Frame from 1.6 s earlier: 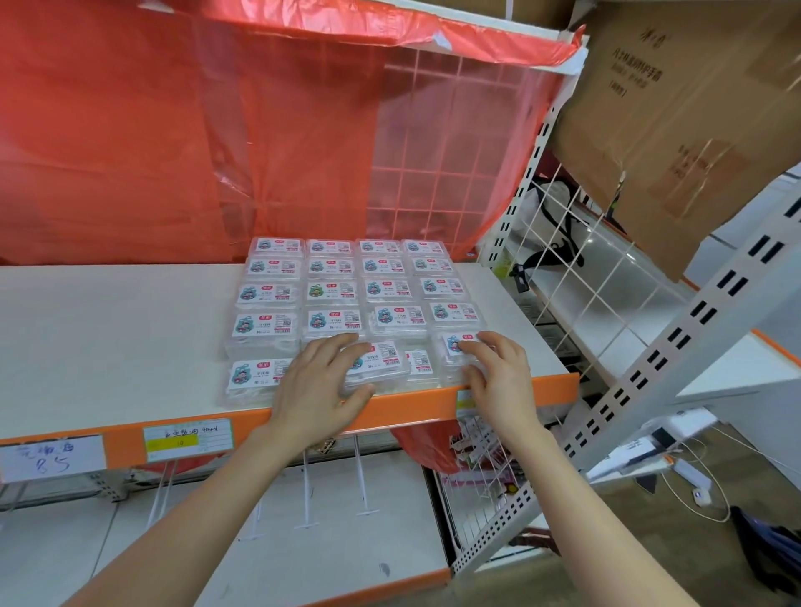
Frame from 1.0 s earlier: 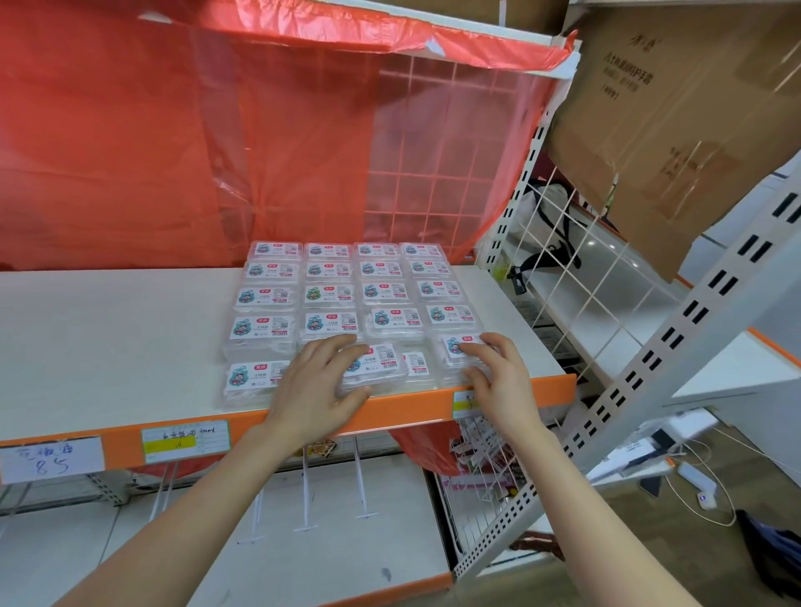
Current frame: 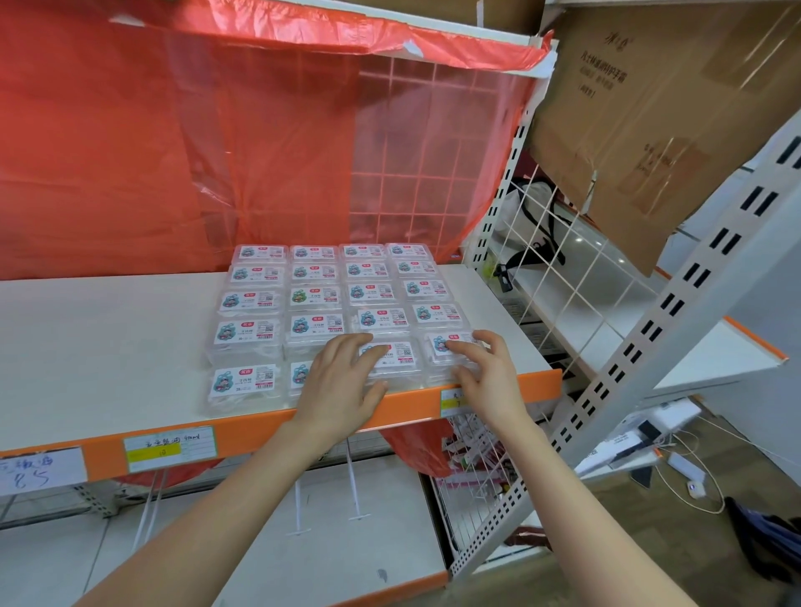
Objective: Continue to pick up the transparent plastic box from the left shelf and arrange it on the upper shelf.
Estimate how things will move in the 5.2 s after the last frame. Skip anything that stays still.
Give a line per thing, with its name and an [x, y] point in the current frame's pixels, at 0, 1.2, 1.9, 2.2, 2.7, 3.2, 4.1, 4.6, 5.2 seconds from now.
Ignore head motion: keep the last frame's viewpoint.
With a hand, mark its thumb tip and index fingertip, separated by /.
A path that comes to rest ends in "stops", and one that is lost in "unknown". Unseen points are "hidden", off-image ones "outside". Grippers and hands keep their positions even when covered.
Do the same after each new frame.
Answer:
left hand: [384, 382]/[379, 359] [175, 396]/[164, 380] outside outside outside outside outside outside outside
right hand: [460, 366]/[445, 341] [247, 363]/[257, 347] outside outside outside outside outside outside outside

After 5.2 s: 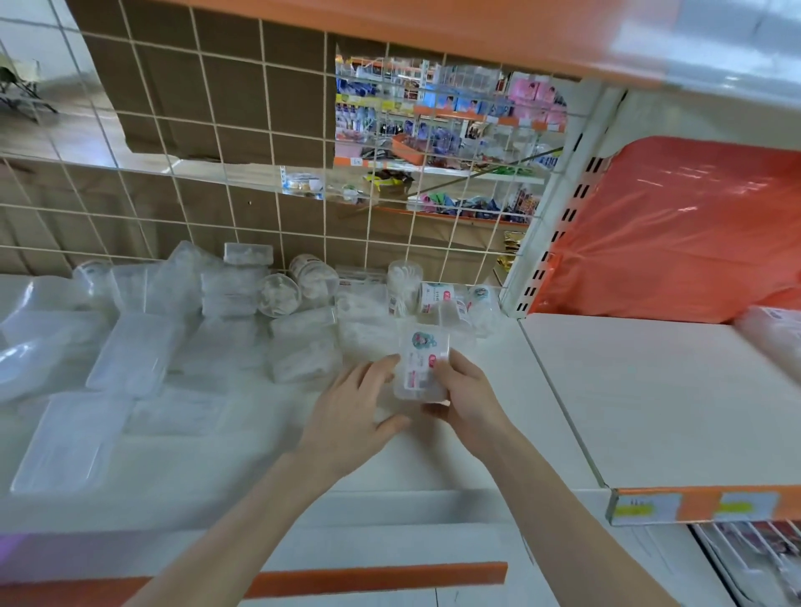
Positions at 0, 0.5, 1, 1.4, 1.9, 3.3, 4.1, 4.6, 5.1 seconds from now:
clear plastic box with label: [422, 363] [405, 417] [354, 395] [353, 394] [357, 391] [379, 406] [372, 399] [492, 434] [738, 489]
clear plastic box with label: [369, 339] [369, 339] [369, 339] [368, 340] [411, 337] [398, 388] [461, 410] [573, 423] outside
left hand: [410, 418]/[399, 355] [388, 437]/[405, 380] [347, 408]/[345, 378] [336, 392]/[334, 382] [372, 381]/[366, 343] [391, 423]/[397, 340] [367, 420]/[365, 372] [511, 463]/[476, 412] [754, 521]/[723, 460]
right hand: [430, 361]/[412, 352] [405, 384]/[398, 382] [397, 347]/[387, 322] [391, 355]/[382, 329] [427, 335]/[406, 352] [399, 418]/[389, 348] [462, 437]/[470, 391] [569, 451]/[568, 415] outside

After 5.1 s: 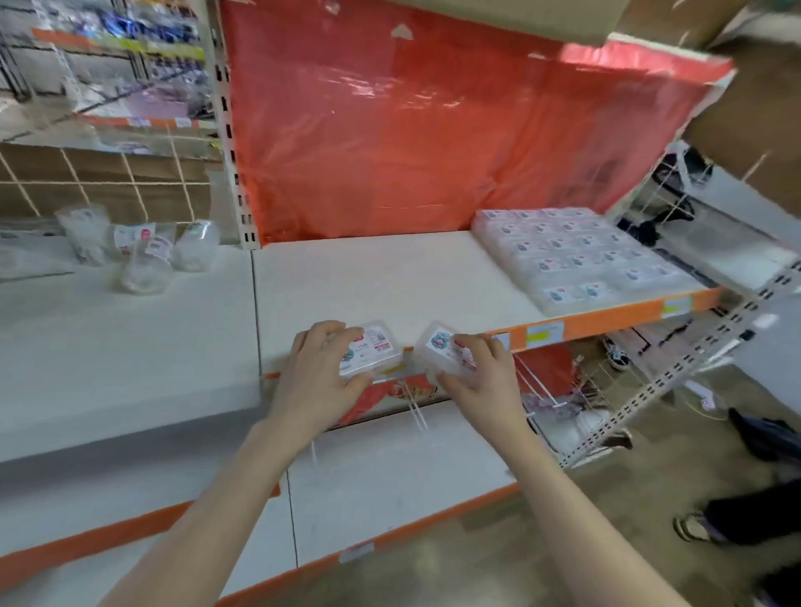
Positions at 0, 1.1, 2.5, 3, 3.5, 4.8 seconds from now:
clear plastic box with label: [368, 350] [528, 298] [546, 304] [547, 302] [543, 299] [594, 290]
clear plastic box with label: [448, 349] [592, 280] [647, 280] [645, 280] [650, 279] [653, 280]
left hand: [368, 372]/[359, 330] [527, 315]/[514, 294] [545, 313]/[518, 303] [547, 312]/[519, 302] [539, 309]/[517, 283] [582, 349]/[586, 298]
right hand: [441, 377]/[452, 346] [579, 305]/[581, 284] [626, 300]/[608, 287] [626, 300]/[608, 288] [620, 294]/[606, 287] [617, 300]/[611, 281]

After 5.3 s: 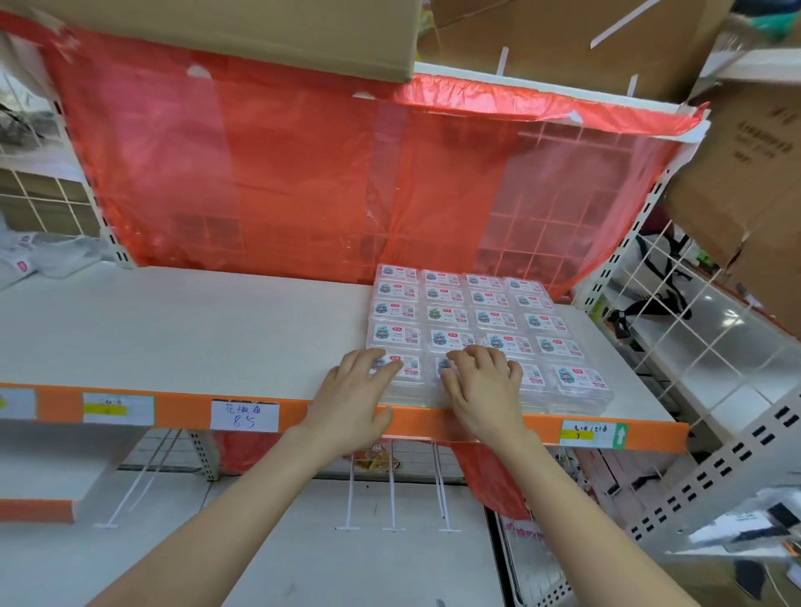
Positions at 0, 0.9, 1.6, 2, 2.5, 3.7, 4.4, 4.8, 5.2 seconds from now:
clear plastic box with label: [396, 368] [371, 366] hidden hidden hidden hidden hidden hidden hidden
clear plastic box with label: [456, 369] [423, 371] hidden hidden hidden hidden hidden hidden hidden
left hand: [393, 396]/[402, 345] [56, 418]/[65, 405] outside outside outside outside outside outside outside
right hand: [448, 367]/[446, 358] [111, 393]/[147, 385] outside outside outside outside outside outside outside

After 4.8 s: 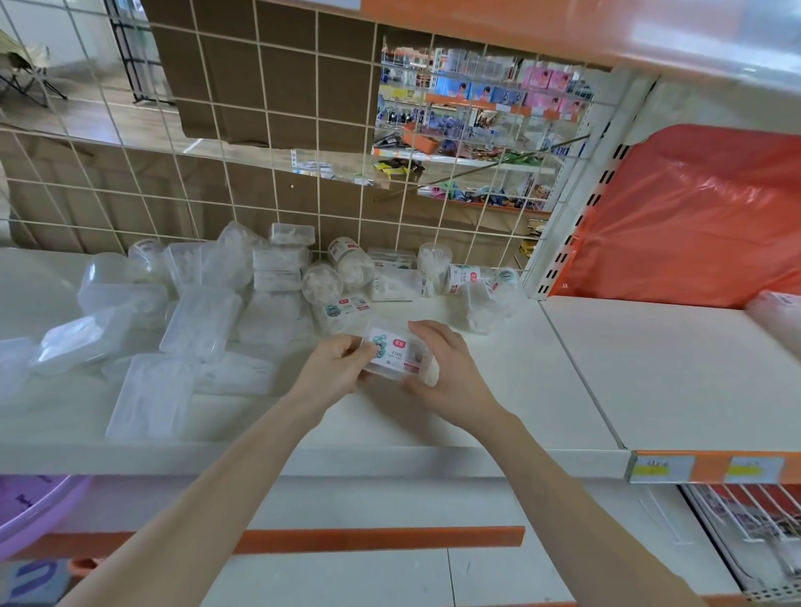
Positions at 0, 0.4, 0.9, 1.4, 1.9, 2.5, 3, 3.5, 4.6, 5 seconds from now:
clear plastic box with label: [397, 353] [417, 357] [453, 353] [445, 339] [442, 344] [457, 352] [462, 365] [462, 369] outside outside
clear plastic box with label: [343, 313] [343, 313] [346, 309] [346, 314] [358, 327] [374, 348] [374, 352] [386, 362] [776, 495] outside
left hand: [371, 341]/[380, 351] [385, 352]/[385, 344] [378, 351]/[362, 319] [371, 373]/[352, 362] [363, 347]/[352, 323] [372, 372]/[373, 357] [368, 374]/[355, 351] [386, 387]/[370, 344] outside/[741, 451] outside
right hand: [399, 381]/[404, 327] [411, 381]/[414, 332] [452, 368]/[458, 332] [424, 348]/[429, 315] [428, 355]/[431, 320] [454, 372]/[463, 334] [462, 386]/[474, 348] [462, 389]/[473, 354] outside outside

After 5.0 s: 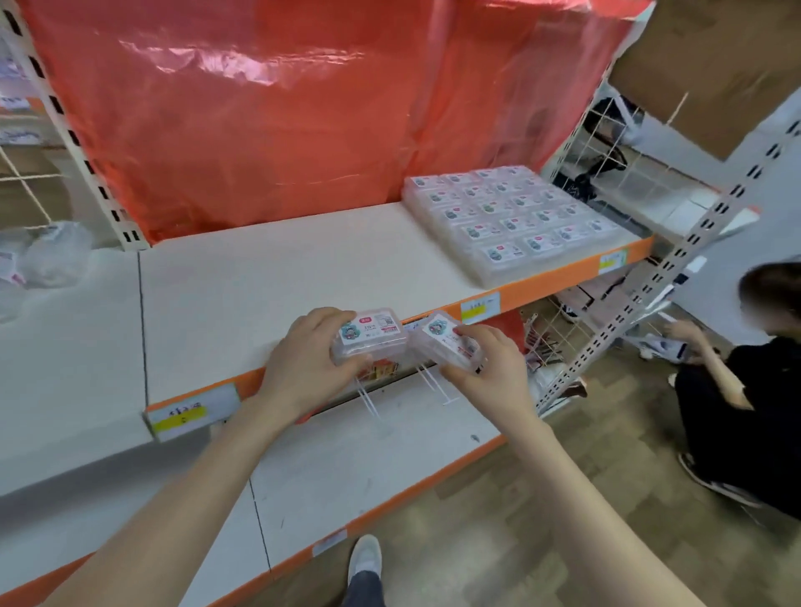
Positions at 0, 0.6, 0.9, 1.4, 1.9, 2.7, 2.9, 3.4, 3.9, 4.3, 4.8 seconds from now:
clear plastic box with label: [447, 340] [481, 227] [499, 202] [535, 179] [540, 171] [522, 167] [520, 164] [517, 163] [517, 164] [520, 163] [526, 161]
clear plastic box with label: [369, 333] [420, 227] [440, 208] [496, 182] [515, 175] [507, 177] stops
left hand: [374, 354]/[355, 310] [423, 241]/[406, 216] [446, 219]/[426, 198] [501, 194]/[484, 164] [518, 184]/[506, 158] [510, 187]/[501, 166] stops
right hand: [444, 365]/[455, 328] [476, 248]/[484, 219] [492, 221]/[499, 194] [536, 194]/[536, 172] [550, 187]/[539, 165] [537, 179]/[516, 161] [538, 173]/[518, 156] [529, 171]/[515, 157] [528, 172]/[515, 159] [528, 172]/[516, 155] [526, 176]/[516, 164]

